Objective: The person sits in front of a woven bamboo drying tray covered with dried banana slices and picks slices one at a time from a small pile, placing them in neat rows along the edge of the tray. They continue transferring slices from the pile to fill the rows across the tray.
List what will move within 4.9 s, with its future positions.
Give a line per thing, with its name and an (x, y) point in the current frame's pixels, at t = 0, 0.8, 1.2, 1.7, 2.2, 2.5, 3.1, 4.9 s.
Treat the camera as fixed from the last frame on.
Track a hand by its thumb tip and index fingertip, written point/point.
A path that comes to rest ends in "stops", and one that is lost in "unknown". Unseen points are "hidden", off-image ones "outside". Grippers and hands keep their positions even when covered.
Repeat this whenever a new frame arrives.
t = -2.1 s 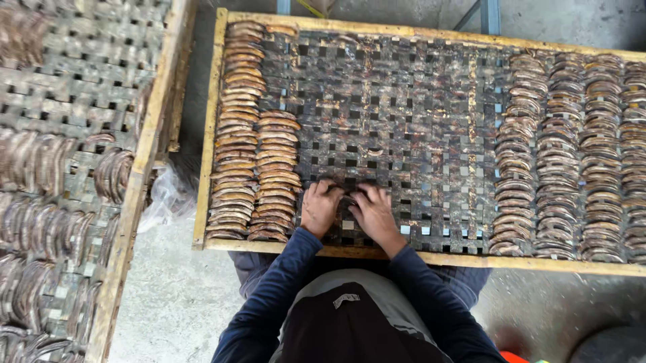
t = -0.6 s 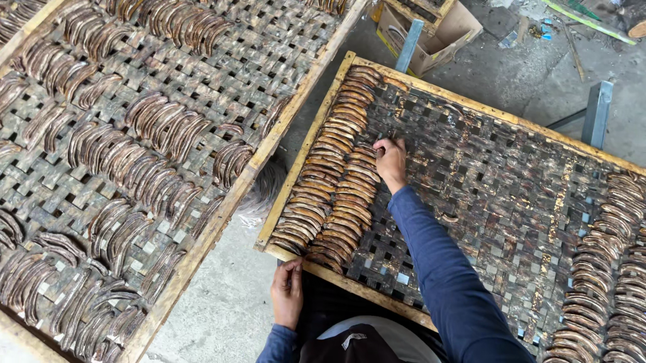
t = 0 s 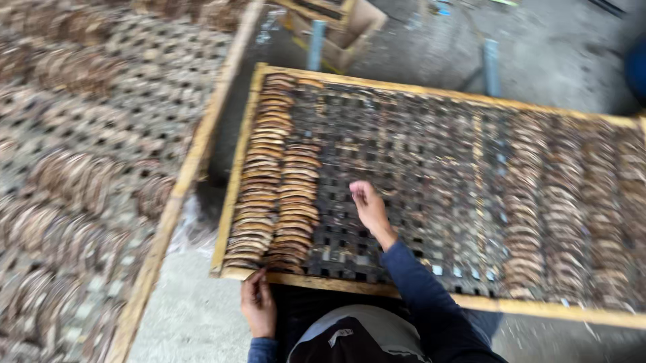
left hand: (263, 277)/(262, 271) (340, 254)/(342, 245) (346, 253)/(346, 242) (347, 249)/(349, 237) stops
right hand: (352, 190)/(352, 183) (508, 278)/(521, 270) (486, 261)/(507, 250) (499, 255)/(512, 245) (495, 248)/(509, 244) (498, 249)/(508, 246) (498, 253)/(509, 246) unknown

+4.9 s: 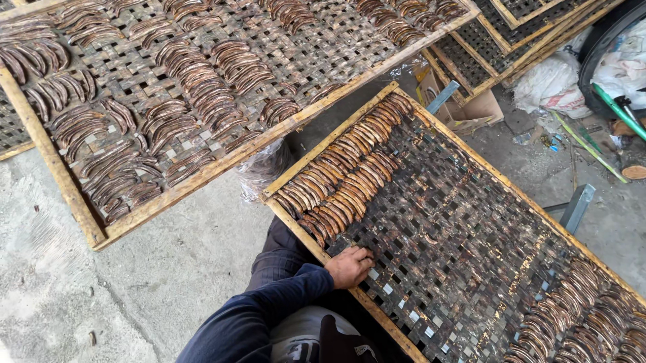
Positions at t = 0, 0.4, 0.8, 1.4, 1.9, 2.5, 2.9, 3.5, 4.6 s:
bunch of dried banana slices: outside outside outside outside outside (398, 232) (388, 237) (379, 251) (379, 260)
left hand: (367, 273)/(373, 265) (367, 274)/(372, 266) (367, 275)/(374, 268) (368, 277)/(375, 270) (367, 276)/(374, 270) (388, 242)/(393, 223) (381, 234)/(382, 225) (373, 247)/(374, 235) (368, 246)/(368, 239)

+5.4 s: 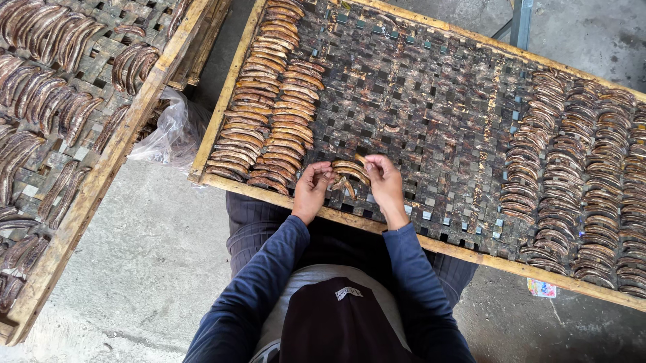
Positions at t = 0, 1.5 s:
right hand: (367, 163)/(365, 156) (363, 175)/(368, 168)

